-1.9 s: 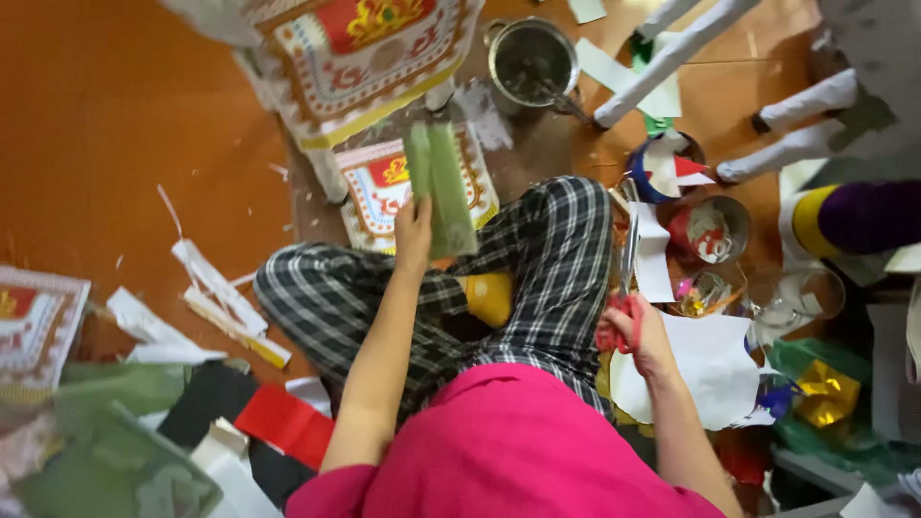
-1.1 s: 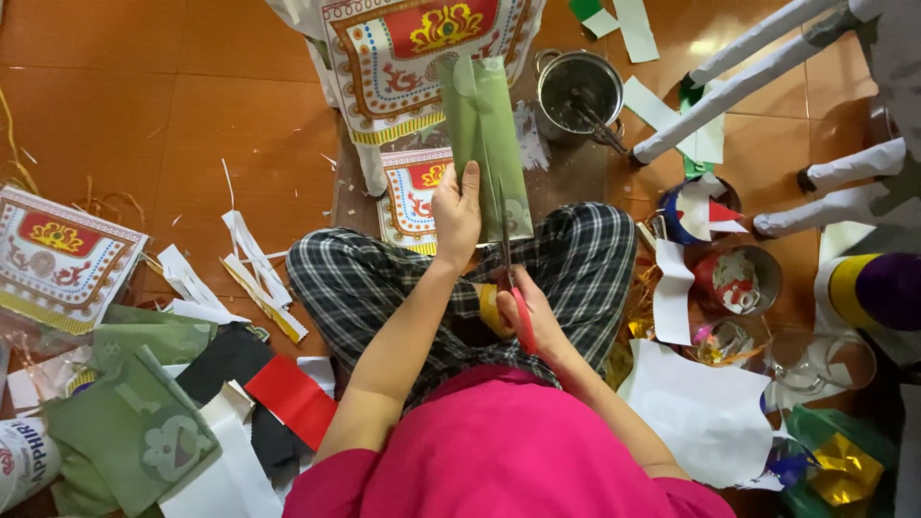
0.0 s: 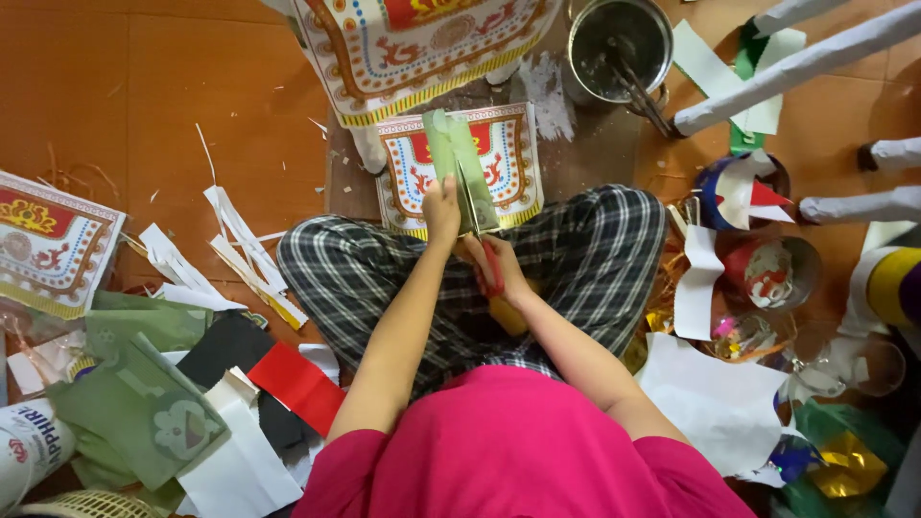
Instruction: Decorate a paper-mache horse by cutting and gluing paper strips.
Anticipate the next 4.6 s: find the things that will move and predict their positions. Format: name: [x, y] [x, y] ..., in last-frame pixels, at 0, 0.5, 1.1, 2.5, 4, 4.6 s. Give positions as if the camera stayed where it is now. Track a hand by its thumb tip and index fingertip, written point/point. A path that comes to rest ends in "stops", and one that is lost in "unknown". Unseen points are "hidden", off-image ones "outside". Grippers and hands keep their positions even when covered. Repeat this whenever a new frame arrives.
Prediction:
red-handled scissors: [479, 237] [477, 220] [470, 199] [476, 239] [456, 256] [455, 261]
large folded green paper: [458, 170] [457, 173] [456, 167] [337, 208] [339, 178] [400, 128]
left hand: [454, 174]/[451, 193] [451, 176]/[452, 194] [458, 182]/[461, 200] [419, 189]/[388, 171] [437, 229]/[438, 229] [413, 224]/[412, 230]
right hand: [468, 236]/[471, 257] [478, 214]/[469, 242] [456, 201]/[458, 223] [465, 260]/[451, 276] [441, 280]/[436, 268] [452, 285]/[445, 281]

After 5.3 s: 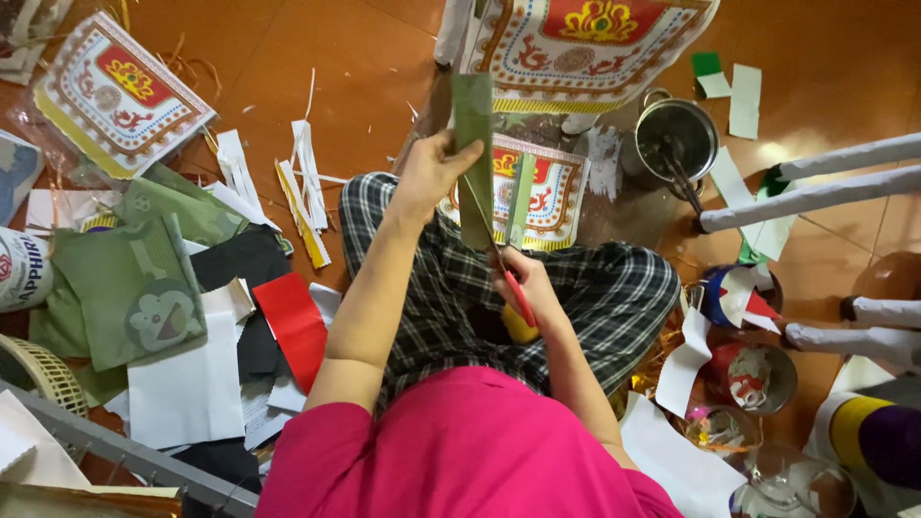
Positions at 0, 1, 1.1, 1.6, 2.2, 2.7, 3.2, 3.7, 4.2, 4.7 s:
red-handled scissors: [498, 259] [507, 258] [511, 258] [515, 250] [515, 261] [508, 252] [512, 251] [515, 254] [507, 256] [508, 252]
large folded green paper: [473, 158] [496, 162] [499, 163] [505, 185] [504, 200] [509, 206] [500, 203] [502, 213] [508, 236] [494, 244]
left hand: [489, 139]/[469, 155] [506, 188]/[490, 210] [503, 190]/[481, 210] [501, 212]/[481, 221] [521, 222]/[503, 223] [522, 207]/[509, 217] [501, 209]/[490, 209] [506, 210]/[493, 215] [515, 193]/[504, 197] [520, 173]/[510, 185]
right hand: [495, 283]/[493, 273] [493, 268]/[487, 268] [498, 267]/[495, 274] [505, 271]/[503, 271] [496, 255]/[490, 256] [499, 252]/[486, 276] [500, 261]/[495, 262] [503, 260]/[500, 263] [496, 257]/[481, 258] [488, 263]/[484, 258]

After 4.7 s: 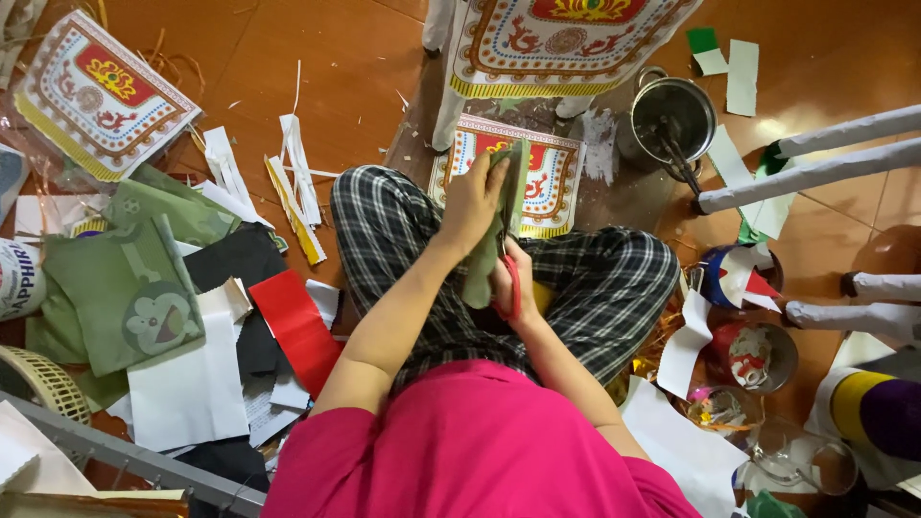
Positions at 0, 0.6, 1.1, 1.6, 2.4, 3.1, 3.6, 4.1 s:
red-handled scissors: [504, 242] [509, 238] [509, 240] [517, 246] [447, 189] [416, 189] [495, 191] [532, 181]
large folded green paper: [489, 235] [478, 244] [477, 236] [500, 245] [388, 178] [376, 148] [405, 161] [450, 151]
left hand: [514, 161]/[504, 173] [506, 174]/[490, 193] [498, 178]/[493, 186] [514, 201]/[507, 198] [415, 156]/[412, 154] [332, 95]/[326, 90] [421, 169]/[405, 132] [455, 143]/[457, 141]
right hand: [484, 254]/[479, 249] [502, 240]/[489, 260] [497, 247]/[498, 254] [502, 249]/[492, 232] [447, 220]/[444, 202] [391, 204]/[405, 170] [497, 214]/[494, 180] [510, 203]/[514, 185]

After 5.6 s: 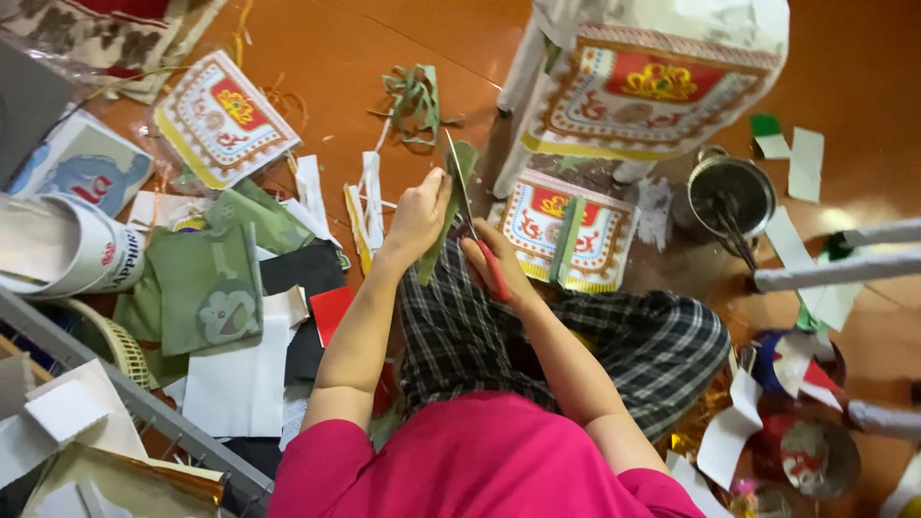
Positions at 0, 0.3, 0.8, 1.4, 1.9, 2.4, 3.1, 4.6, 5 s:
red-handled scissors: [473, 233] [452, 215] [550, 205] [476, 258] [497, 244] [483, 248] [448, 143] [652, 256] [659, 259]
large folded green paper: [446, 209] [410, 191] [486, 206] [479, 154] [515, 208] [488, 208] [425, 79] [516, 272] [522, 279]
left hand: [451, 182]/[450, 184] [407, 161]/[414, 167] [461, 251]/[467, 230] [437, 156]/[434, 149] [489, 201]/[486, 197] [473, 198]/[468, 201] [402, 83]/[403, 71] [518, 243]/[518, 238] [517, 256]/[516, 257]
right hand: [463, 249]/[456, 241] [444, 228]/[442, 223] [524, 195]/[550, 173] [464, 284]/[467, 269] [483, 257]/[480, 257] [473, 271]/[468, 252] [435, 167]/[440, 150] [608, 272]/[618, 255] [509, 297]/[515, 283]

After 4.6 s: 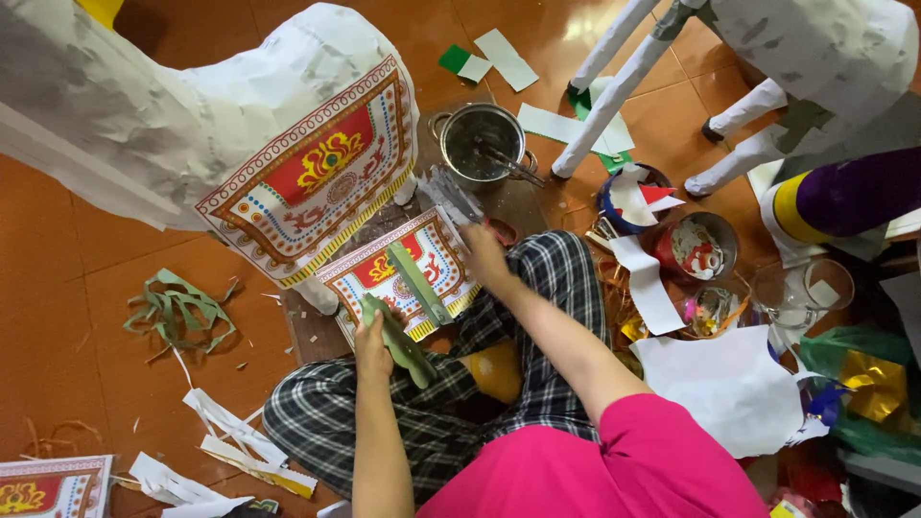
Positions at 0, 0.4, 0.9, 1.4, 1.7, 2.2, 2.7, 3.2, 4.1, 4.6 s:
large folded green paper: [397, 341] [408, 338] [421, 333] [536, 246] [629, 259] [699, 251] [732, 276] stops
narrow folded green paper strip: [419, 282] [419, 282] [419, 282] [419, 282] [419, 282] [419, 282] [423, 273] [422, 280] [390, 294] [362, 310]
left hand: [381, 307]/[378, 300] [392, 315]/[393, 313] [408, 320]/[407, 325] [235, 386]/[230, 379] [233, 421]/[206, 423] [328, 343]/[320, 337] [412, 320]/[406, 310] [405, 312]/[409, 306] [418, 301]/[413, 302] [404, 302]/[400, 296]
right hand: [465, 254]/[459, 235] [418, 351]/[413, 333] [427, 338]/[429, 332] [538, 263]/[532, 257] [632, 269]/[630, 260] [714, 236]/[725, 229] [436, 316]/[445, 284] [441, 305]/[435, 279] [425, 324]/[430, 325] [455, 274]/[458, 272]

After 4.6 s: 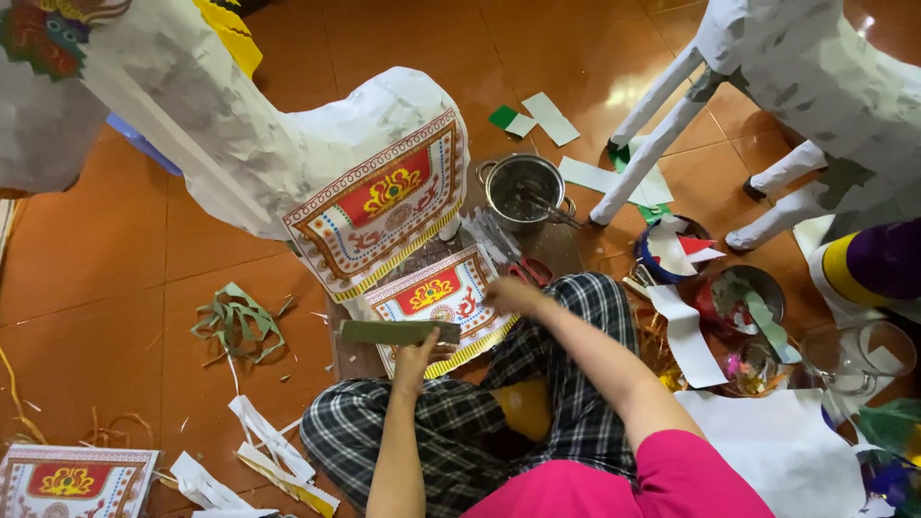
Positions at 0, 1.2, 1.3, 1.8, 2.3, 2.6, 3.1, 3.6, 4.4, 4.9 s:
red-handled scissors: [514, 260] [477, 349] [464, 363] [466, 370] [470, 369] [470, 374] [471, 385] stops
narrow folded green paper strip: [399, 332] [390, 322] [399, 327] [405, 344] [401, 350] [382, 313] [369, 278] [380, 281] [384, 317] [398, 316]
left hand: [438, 329]/[433, 324] [435, 307]/[426, 306] [440, 317]/[427, 315] [451, 337]/[424, 330] [450, 348]/[429, 335] [434, 345]/[422, 337] [404, 345]/[364, 322] [402, 350]/[377, 325] [383, 336]/[384, 343] [421, 340]/[418, 347]
right hand: [487, 307]/[489, 305] [476, 373]/[461, 363] [462, 388]/[445, 366] [463, 389]/[454, 391] [476, 390]/[457, 387] [474, 394]/[458, 392] [472, 403]/[463, 398] [472, 411]/[468, 401] [465, 412]/[468, 401] [461, 403]/[459, 400]

